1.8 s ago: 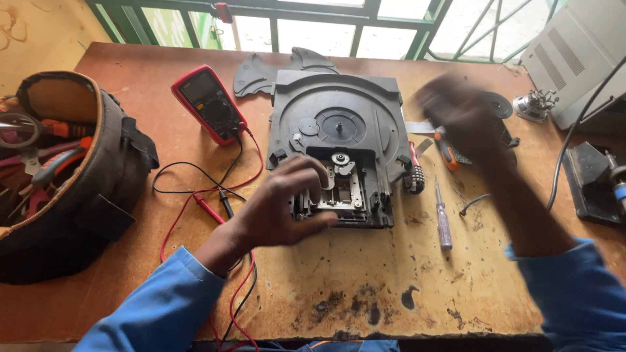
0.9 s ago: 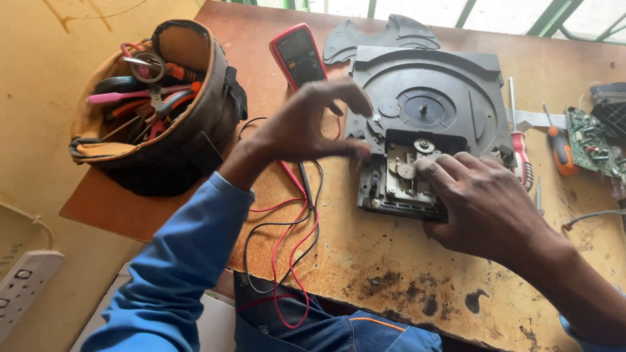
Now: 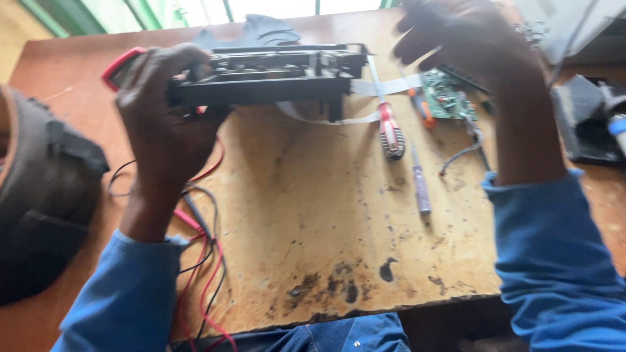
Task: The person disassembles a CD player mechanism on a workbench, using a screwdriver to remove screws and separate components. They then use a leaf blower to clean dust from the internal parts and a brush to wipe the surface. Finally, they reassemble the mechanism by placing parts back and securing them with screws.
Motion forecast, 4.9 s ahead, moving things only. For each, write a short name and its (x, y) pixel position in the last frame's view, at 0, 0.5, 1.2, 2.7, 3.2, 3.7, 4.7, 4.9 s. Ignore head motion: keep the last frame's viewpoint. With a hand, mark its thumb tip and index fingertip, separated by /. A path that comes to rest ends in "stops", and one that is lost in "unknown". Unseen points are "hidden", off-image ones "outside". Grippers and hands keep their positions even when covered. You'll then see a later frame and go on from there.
grey CD changer mechanism: (269, 76) (266, 35) (291, 105) (313, 124) stops
paintbrush with green-tipped handle: hidden (483, 91) hidden hidden hidden (347, 87) (279, 84) (296, 161)
black plastic disc clamp bracket: (458, 58) (458, 58) (458, 58) hidden hidden hidden hidden (435, 66)
green circuit board: (448, 96) (448, 96) (443, 92) (413, 112) stops
red and white screwdriver with studded grip: (389, 129) (384, 137) stops
left hand: (231, 84)/(206, 72) (226, 71)/(193, 56) (258, 152)/(247, 138) (300, 117)/(298, 114) (290, 141)/(297, 106) (292, 122)/(303, 109) (267, 127)/(286, 78) (268, 124)/(274, 65)
right hand: (428, 17)/(403, 34) (357, 107)/(369, 102) (439, 67)/(486, 45) unknown

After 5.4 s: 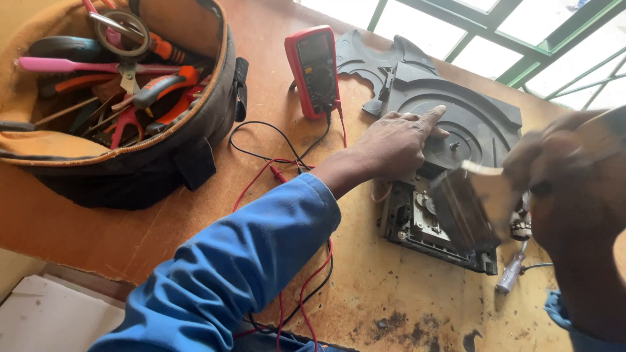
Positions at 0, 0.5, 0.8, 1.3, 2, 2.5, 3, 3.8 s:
grey CD changer mechanism: (448, 166) (448, 166) (448, 166) (448, 166) (448, 166) (448, 166) (448, 166) (456, 180)
paintbrush with green-tipped handle: (514, 186) (471, 188) (466, 171) (526, 215) (534, 188) (506, 194) (549, 142) (572, 225)
left hand: (416, 151)/(445, 107) (419, 148)/(447, 110) (415, 147)/(445, 110) (421, 148)/(452, 121) (427, 145)/(451, 123) (428, 147)/(452, 126) (430, 148)/(457, 127) (437, 145)/(475, 123)
right hand: (534, 154)/(502, 172) (486, 155)/(473, 165) (481, 171)/(480, 179) (523, 157)/(520, 195) (523, 145)/(503, 167) (533, 151)/(506, 183) (537, 131)/(523, 137) (505, 236)/(475, 245)

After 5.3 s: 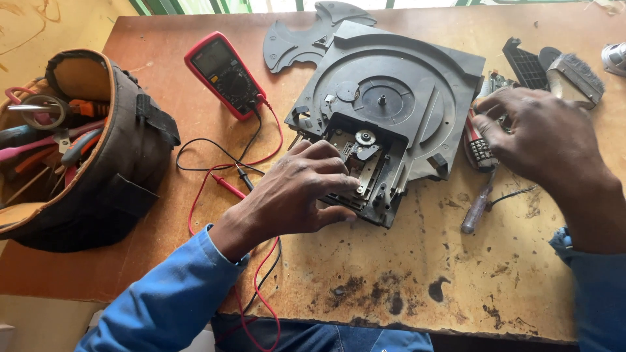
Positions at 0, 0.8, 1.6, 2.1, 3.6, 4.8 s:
grey CD changer mechanism: (372, 122) (364, 134) (361, 132) (357, 136) stops
orange and black screwdriver: (486, 102) (486, 102) (515, 107) (560, 24) (302, 82) (299, 86)
left hand: (360, 222)/(357, 191) (354, 242)/(356, 181) (354, 246)/(348, 196) (320, 165)/(321, 154) (312, 159)/(316, 129) (314, 158)/(318, 128)
right hand: (474, 120)/(478, 111) (487, 129)/(490, 122) (496, 125)/(508, 111) (553, 44)/(541, 30) (331, 87)/(341, 78) (317, 86)/(341, 84)

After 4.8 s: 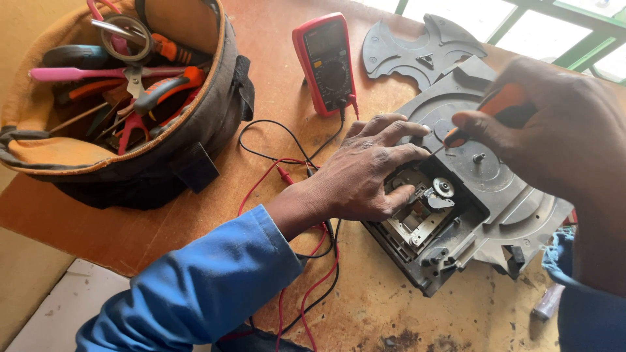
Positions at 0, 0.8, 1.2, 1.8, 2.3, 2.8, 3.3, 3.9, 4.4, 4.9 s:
orange and black screwdriver: (474, 122) (490, 115) (481, 121) (485, 119) (482, 119) (477, 124) (464, 125) (471, 124) (478, 120) (479, 122)
left hand: (413, 191)/(428, 160) (446, 154)/(452, 142) (442, 156)/(440, 151) (439, 158)/(440, 153) (424, 154)/(438, 157) (419, 152)/(436, 156) (433, 152)/(439, 155) (421, 156)/(436, 158) (412, 164)/(429, 160) (412, 167)/(411, 171)
right hand: (454, 116)/(479, 123) (461, 116)/(486, 116) (474, 128)/(474, 105) (476, 113)/(480, 111) (468, 123)/(475, 115) (471, 124)/(470, 116) (471, 124)/(461, 111) (477, 122)/(473, 122) (453, 119)/(476, 95) (482, 125)/(473, 109)

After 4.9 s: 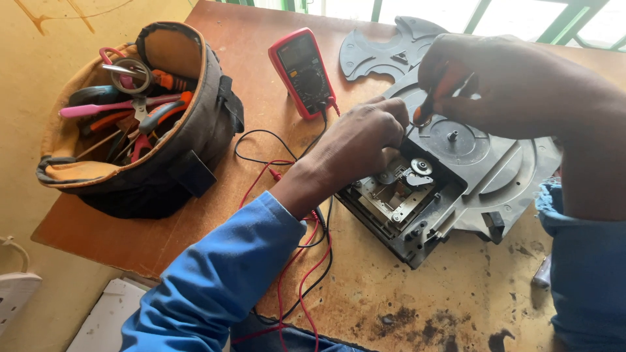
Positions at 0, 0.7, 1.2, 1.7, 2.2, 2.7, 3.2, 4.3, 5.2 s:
orange and black screwdriver: (433, 100) (433, 100) (492, 76) (516, 98) (477, 131) (473, 132) (473, 131) (485, 140) (491, 139)
left hand: (389, 153)/(386, 155) (402, 162)/(393, 148) (417, 144)/(399, 147) (444, 132)/(442, 129) (434, 194)/(431, 180) (431, 196)/(442, 177) (431, 197)/(443, 177) (461, 174)/(462, 170) (464, 172)/(460, 174)
right hand: (437, 102)/(427, 89) (442, 99)/(438, 101) (490, 67)/(509, 79) (506, 99)/(512, 115) (465, 144)/(471, 135) (465, 139)/(469, 133) (463, 137)/(472, 133) (471, 129)/(501, 140) (463, 123)/(499, 130)

